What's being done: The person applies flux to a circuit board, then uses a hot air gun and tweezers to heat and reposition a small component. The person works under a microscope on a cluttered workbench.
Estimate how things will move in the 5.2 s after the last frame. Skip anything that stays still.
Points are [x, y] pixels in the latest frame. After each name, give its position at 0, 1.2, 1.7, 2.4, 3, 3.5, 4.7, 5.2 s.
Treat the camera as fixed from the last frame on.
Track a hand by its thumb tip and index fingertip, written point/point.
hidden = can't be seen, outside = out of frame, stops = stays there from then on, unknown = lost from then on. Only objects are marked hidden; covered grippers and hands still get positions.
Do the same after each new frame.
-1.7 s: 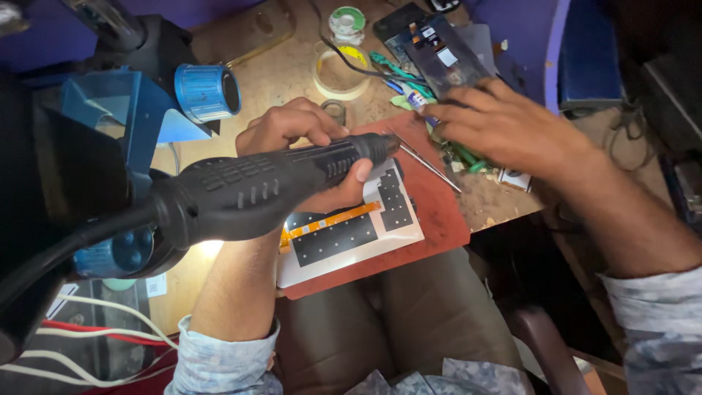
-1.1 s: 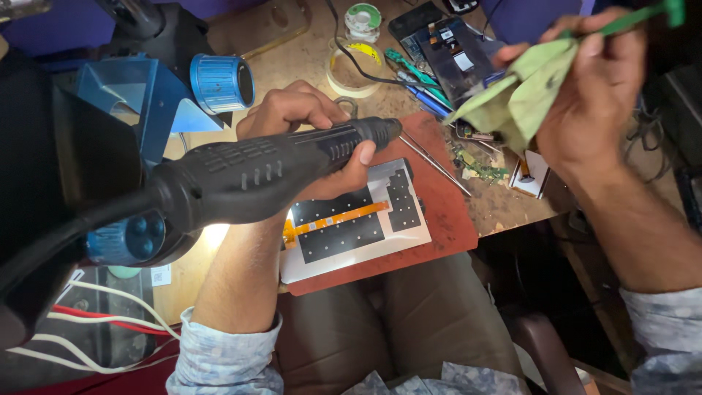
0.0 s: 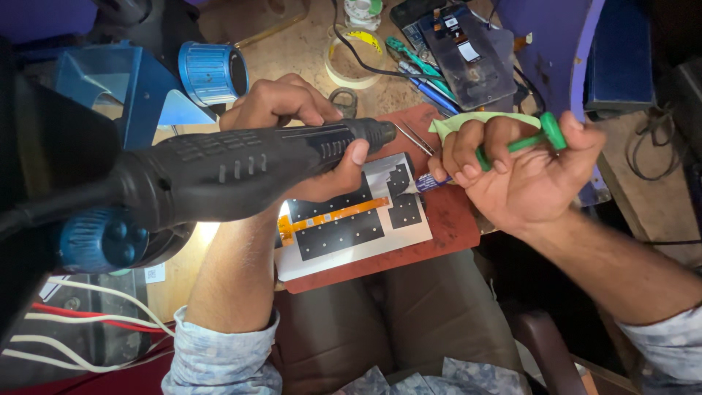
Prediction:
black hot air gun: [254, 166] [258, 169] [257, 171] [251, 171] [263, 185] [282, 199] [287, 204] [287, 203]
flux syringe with green plunger: [477, 162] [464, 175] [463, 177] [480, 173] [480, 172] [481, 170] [485, 169] [489, 169]
left hand: [366, 136]/[310, 108] [370, 139]/[313, 110] [367, 141]/[313, 112] [365, 147]/[312, 117] [366, 197]/[331, 162] [369, 212]/[338, 177] stops
right hand: [578, 110]/[514, 180] [550, 131]/[500, 185] [554, 142]/[501, 189] [587, 135]/[521, 189] [587, 131]/[517, 186] [595, 131]/[519, 183] [612, 126]/[523, 186] [617, 125]/[530, 180]

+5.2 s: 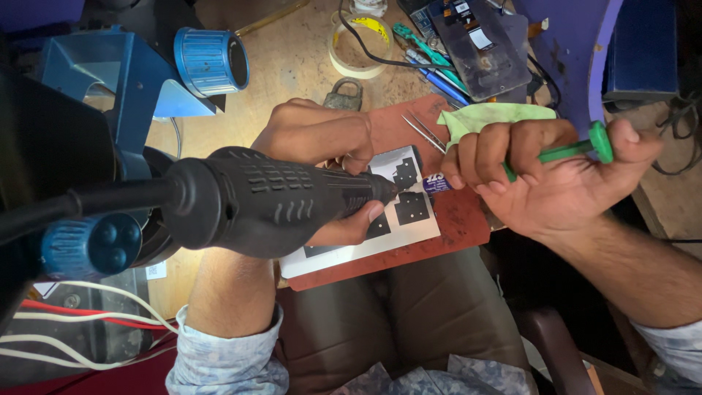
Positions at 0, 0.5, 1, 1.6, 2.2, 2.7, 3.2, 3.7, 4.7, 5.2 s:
black hot air gun: [290, 201] [291, 200] [287, 197] [280, 194] [299, 186] [303, 182] [308, 178] [313, 174] [292, 225] [317, 305]
flux syringe with green plunger: [501, 166] [525, 153] [535, 89] [576, 79] stops
black soldering iron: hidden hidden hidden hidden hidden outside [692, 184] [573, 225] [502, 225] [543, 214]
left hand: [372, 208]/[342, 176] [373, 209]/[340, 176] [375, 208]/[340, 171] [379, 202]/[347, 165] [389, 202]/[356, 167] [448, 194]/[408, 161] unknown
right hand: [641, 121]/[544, 178] [684, 113]/[558, 177] [541, 119]/[540, 105] [666, 124]/[663, 95] outside outside [652, 154]/[646, 126] [502, 208]/[498, 197] [448, 220]/[443, 203] [487, 184]/[486, 168]

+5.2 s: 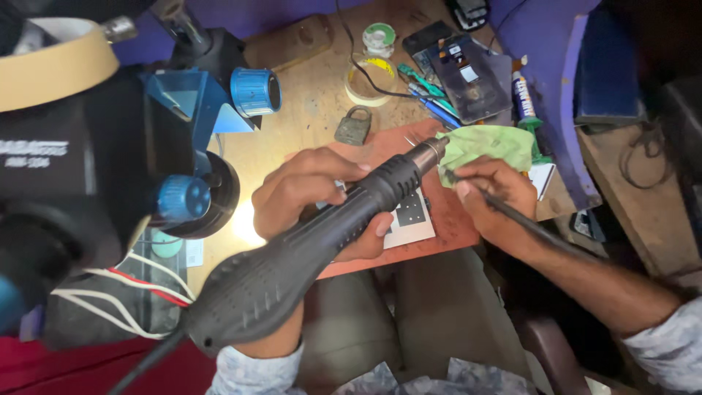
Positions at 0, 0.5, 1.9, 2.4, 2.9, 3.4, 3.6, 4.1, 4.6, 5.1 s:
black hot air gun: [318, 244] [227, 357] outside outside outside outside outside outside outside outside
phone display panel with orange flex cable: [378, 219] [378, 219] [378, 219] [331, 227] [326, 231] [262, 250] [247, 252] [243, 249] [260, 247] [299, 232]
black soldering iron: [507, 212] [540, 171] hidden hidden hidden hidden hidden hidden hidden hidden
left hand: [388, 209]/[333, 188] [277, 342]/[191, 330] outside outside outside outside outside outside outside outside
right hand: [461, 188]/[460, 174] [521, 130]/[544, 135] [615, 155]/[679, 101] [350, 217]/[353, 197] [366, 257]/[335, 172] [298, 278]/[284, 193] [274, 278]/[269, 203] [274, 243]/[280, 226] [277, 217]/[289, 213] [296, 192]/[309, 191]

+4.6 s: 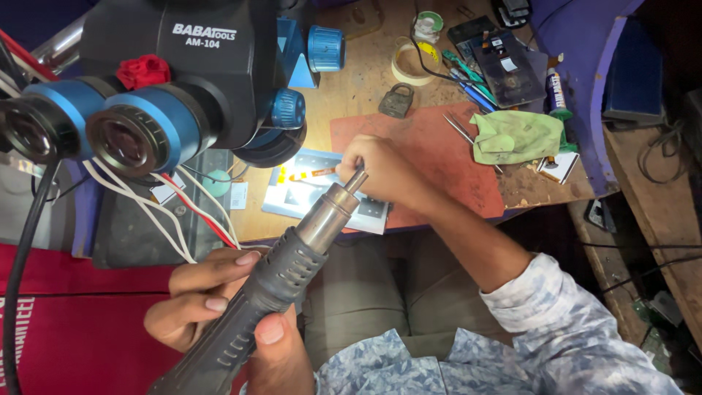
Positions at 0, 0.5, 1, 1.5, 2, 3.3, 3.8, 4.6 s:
black hot air gun: [261, 300] [261, 303] [262, 304] [265, 303] [264, 303] [262, 307] [291, 300] [293, 298]
phone display panel with orange flex cable: [326, 191] [360, 185] stops
left hand: [275, 322]/[208, 301] [274, 326]/[208, 303] [274, 325]/[214, 304] [276, 321]/[216, 306] [275, 321]/[214, 308] [276, 329]/[211, 306] [314, 313]/[245, 296] [318, 312]/[252, 293]
right hand: [339, 171]/[349, 170] [356, 153]/[367, 155] [355, 147]/[349, 135] [405, 170]/[406, 165] [401, 194]/[406, 189] [414, 167]/[418, 165] [453, 165]/[451, 159] [468, 153]/[461, 148]

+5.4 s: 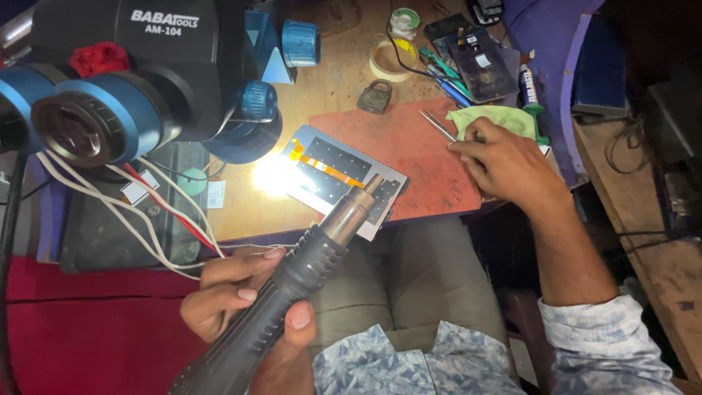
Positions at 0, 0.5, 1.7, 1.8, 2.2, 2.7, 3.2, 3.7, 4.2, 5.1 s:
black hot air gun: [283, 296] [281, 296] [285, 293] [285, 292] [284, 293] [270, 300] [256, 309] [253, 310] [253, 313] [235, 331]
phone display panel with orange flex cable: [340, 181] [340, 181] [340, 181] [340, 181] [340, 181] [340, 181] [334, 185] [337, 184] [338, 185] [359, 189]
left hand: [309, 307]/[240, 290] [307, 308]/[240, 291] [308, 305]/[247, 295] [306, 305]/[243, 294] [307, 306]/[244, 295] [294, 316]/[225, 306] [277, 327]/[209, 309] [270, 333]/[205, 310] [269, 332]/[205, 314] [241, 360]/[182, 335]
right hand: [463, 162]/[454, 151] [466, 158]/[463, 152] [455, 167]/[447, 159] [455, 164]/[454, 160] [461, 162]/[452, 159] [377, 202]/[381, 187] [355, 181]/[364, 174] [363, 166]/[352, 156] [328, 198]/[363, 150] [402, 203]/[384, 186]

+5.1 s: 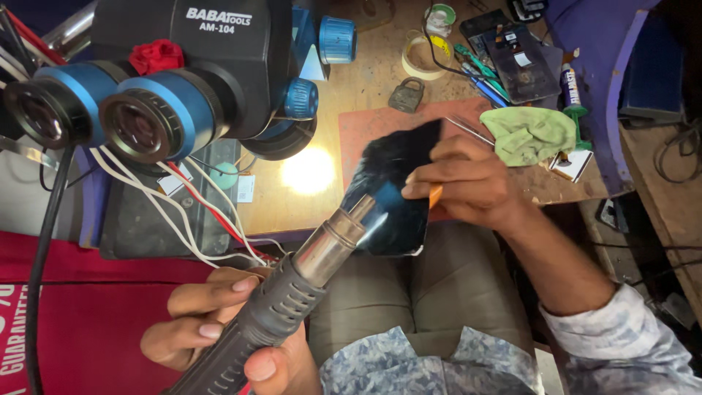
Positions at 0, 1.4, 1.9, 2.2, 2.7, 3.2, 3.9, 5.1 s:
black hot air gun: [261, 326] [279, 308] [280, 306] [282, 306] [286, 305] [287, 304] [290, 301] [335, 241]
phone display panel with orange flex cable: [393, 189] [326, 179] [336, 159] [344, 152] [364, 143] [365, 155] [380, 123] [364, 141]
left hand: [269, 356]/[210, 326] [287, 333]/[225, 307] [291, 334]/[229, 307] [293, 334]/[234, 308] [297, 330]/[237, 306] [299, 330]/[240, 306] [300, 327]/[241, 303] [360, 254]/[302, 244]
right hand: [429, 203]/[411, 185] [382, 184]/[370, 171] [375, 143]/[374, 152] [401, 141]/[383, 151] [432, 154]/[424, 166] [427, 121]/[411, 137] [436, 130]/[440, 140] [423, 206]/[428, 179]

